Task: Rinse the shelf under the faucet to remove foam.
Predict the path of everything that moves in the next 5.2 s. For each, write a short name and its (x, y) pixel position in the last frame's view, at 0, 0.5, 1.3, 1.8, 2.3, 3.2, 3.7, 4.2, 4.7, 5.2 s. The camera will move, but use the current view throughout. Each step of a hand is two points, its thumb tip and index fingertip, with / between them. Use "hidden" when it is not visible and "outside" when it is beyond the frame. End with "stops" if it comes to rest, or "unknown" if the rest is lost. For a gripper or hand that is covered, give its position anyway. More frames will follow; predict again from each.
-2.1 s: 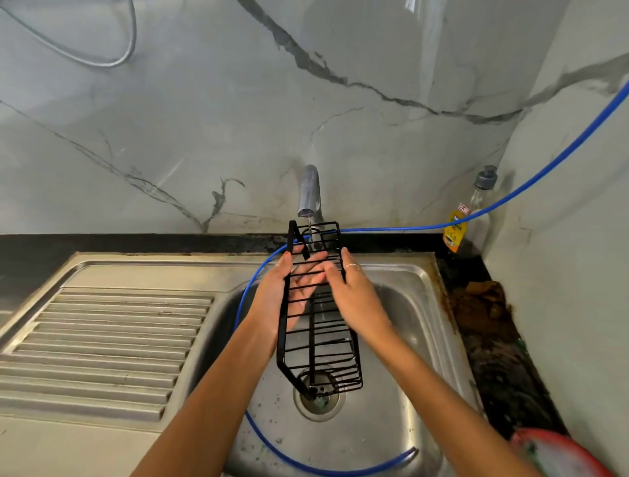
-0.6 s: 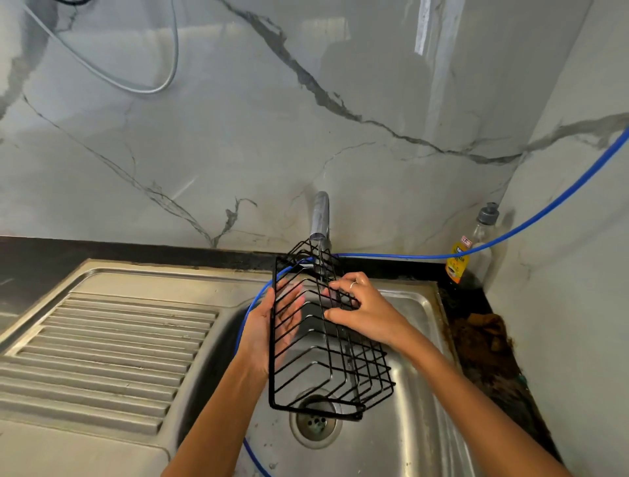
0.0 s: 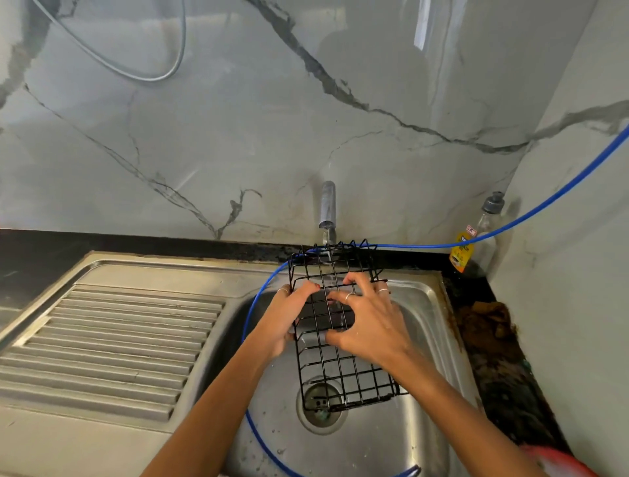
black wire shelf basket: (341, 329) (328, 321) (331, 326) (330, 323) (334, 326) (347, 326) (345, 327) (341, 331) (335, 332) (336, 334)
left hand: (321, 283)/(311, 289) (285, 275)/(290, 291) (285, 303)/(300, 306) (322, 253)/(321, 275) (285, 260)/(303, 287) (280, 283)/(318, 295) (277, 287)/(311, 301) (283, 279)/(316, 301) (278, 276)/(296, 294) (276, 272)/(294, 294)
right hand: (322, 334)/(326, 291) (326, 312)/(321, 276) (349, 286)/(335, 279) (324, 293)/(315, 282) (316, 275)/(305, 276) (298, 245)/(299, 283) (299, 247)/(301, 281) (295, 250)/(301, 277) (294, 256)/(306, 281) (306, 250)/(303, 259)

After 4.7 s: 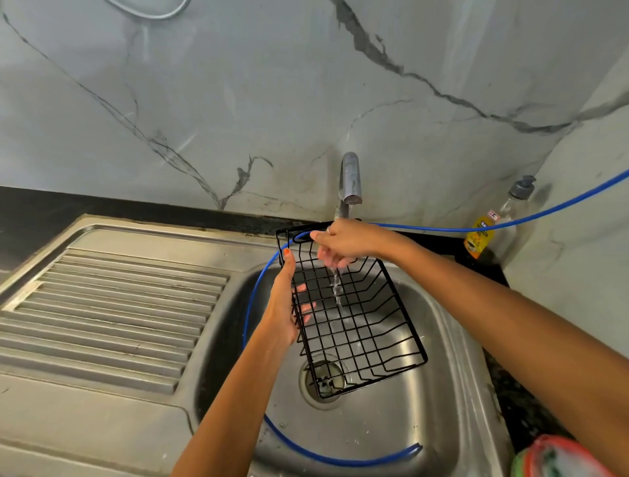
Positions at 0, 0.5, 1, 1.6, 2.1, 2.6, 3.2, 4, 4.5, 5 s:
black wire shelf basket: (349, 313) (351, 315) (346, 317) (355, 318) (355, 320) (358, 321) (343, 314) (341, 300) (338, 305) (340, 283)
left hand: (293, 252)/(308, 272) (292, 248)/(306, 271) (286, 249)/(308, 278) (296, 260)/(325, 288) (302, 258)/(312, 280) (313, 249)/(306, 276) (319, 246)/(320, 258) (352, 242)/(347, 224) (343, 229)/(332, 229) (322, 217)/(287, 226)
right hand: (311, 231)/(321, 259) (323, 226)/(319, 236) (325, 235)/(311, 229) (307, 246)/(315, 275) (304, 232)/(307, 251) (313, 227)/(315, 237) (356, 264)/(342, 267) (384, 265)/(367, 262) (400, 264)/(379, 265) (418, 277)/(415, 274)

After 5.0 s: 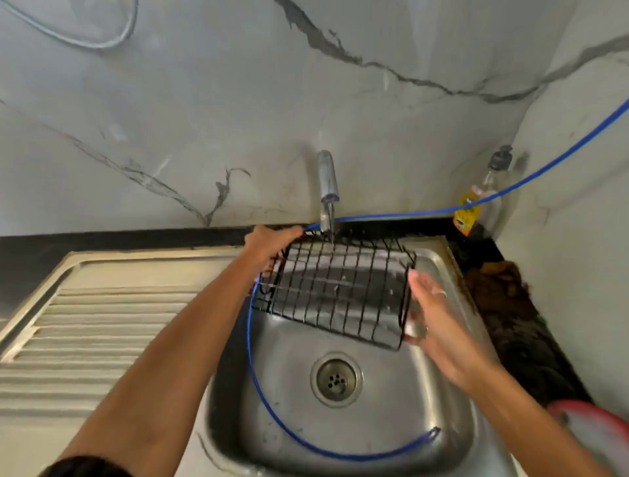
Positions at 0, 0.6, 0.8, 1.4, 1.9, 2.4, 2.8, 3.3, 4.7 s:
black wire shelf basket: (334, 290) (324, 306) (316, 307) (331, 297) (357, 293) (342, 311) (331, 314) (335, 303) (343, 320)
left hand: (307, 226)/(275, 240) (283, 258)/(265, 276) (277, 262)/(261, 282) (295, 254)/(267, 272) (315, 248)/(299, 245) (347, 239)/(328, 231) (358, 226)/(355, 208) (356, 255)/(356, 229) (368, 248)/(310, 248)
right hand: (409, 274)/(407, 270) (306, 340)/(307, 278) (319, 351)/(297, 278) (349, 342)/(319, 269) (351, 331)/(353, 255) (323, 311)/(352, 273) (335, 284)/(343, 298) (352, 268)/(349, 296) (338, 280)/(366, 291)

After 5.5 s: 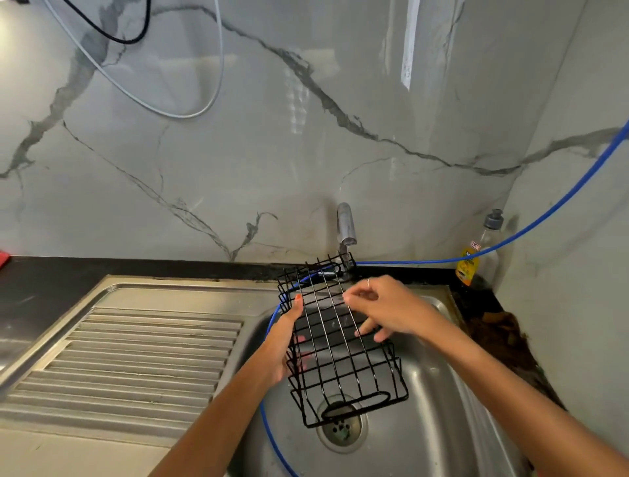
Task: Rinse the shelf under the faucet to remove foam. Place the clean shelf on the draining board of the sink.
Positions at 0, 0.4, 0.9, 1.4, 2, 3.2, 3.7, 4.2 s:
black wire shelf basket: (339, 342) (320, 338) (333, 354) (330, 354) (336, 370) (230, 351) (100, 367) (101, 373)
left hand: (308, 291)/(308, 312) (283, 294)/(286, 322) (300, 315)/(287, 341) (304, 311)/(289, 341) (302, 325)/(287, 354) (204, 314)/(192, 318) (90, 320)/(89, 320) (95, 331)/(100, 333)
right hand: (344, 299)/(340, 298) (352, 254)/(350, 260) (315, 267)/(316, 276) (335, 263)/(331, 264) (340, 330)/(333, 326) (208, 344)/(219, 323) (72, 353)/(101, 338) (74, 361)/(104, 346)

